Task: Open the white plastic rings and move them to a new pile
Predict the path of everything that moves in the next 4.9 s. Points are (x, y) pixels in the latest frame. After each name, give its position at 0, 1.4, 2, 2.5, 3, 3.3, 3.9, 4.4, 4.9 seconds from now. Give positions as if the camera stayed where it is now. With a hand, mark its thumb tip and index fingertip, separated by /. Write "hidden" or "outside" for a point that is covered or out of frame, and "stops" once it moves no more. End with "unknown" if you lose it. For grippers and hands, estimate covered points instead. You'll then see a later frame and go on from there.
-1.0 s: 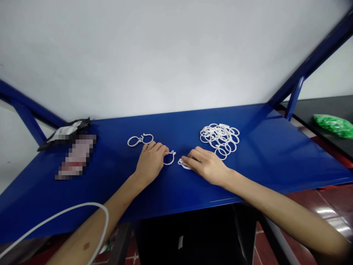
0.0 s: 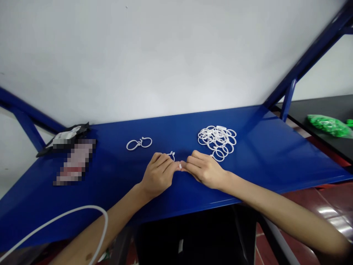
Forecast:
white plastic ring: (169, 157) (178, 162) (180, 163) (190, 155) hidden hidden hidden hidden hidden
white plastic ring: (146, 142) (146, 142) (146, 142) (146, 142) (149, 142) (155, 143) (183, 158) (182, 162) (181, 167)
left hand: (178, 164)/(180, 168) (172, 155)/(172, 159) (178, 159)/(179, 160) (176, 155)/(178, 147) (150, 145)/(149, 148) (156, 147)/(156, 149) (181, 166)/(187, 166) (178, 161)/(182, 155) (180, 166)/(185, 163)
right hand: (184, 168)/(183, 170) (182, 165)/(183, 162) (185, 165)/(184, 165) (194, 151)/(190, 151) (223, 133)/(221, 135) (221, 130)/(220, 131) (187, 157)/(186, 157) (187, 161)/(186, 160) (186, 170)/(185, 173)

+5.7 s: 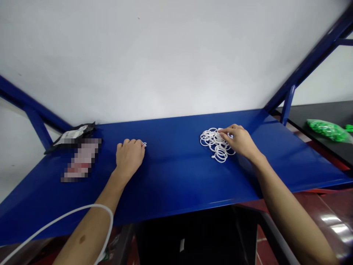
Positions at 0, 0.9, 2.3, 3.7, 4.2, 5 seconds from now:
white plastic ring: (141, 145) (186, 161) hidden hidden hidden hidden
left hand: (144, 145)/(143, 148) (181, 160)/(183, 160) (167, 151)/(165, 143) (166, 152)/(165, 144) unknown
right hand: (221, 133)/(218, 132) (189, 161)/(189, 162) (209, 137)/(207, 135) (182, 183)/(175, 161) (182, 182)/(176, 161) (191, 154)/(190, 144)

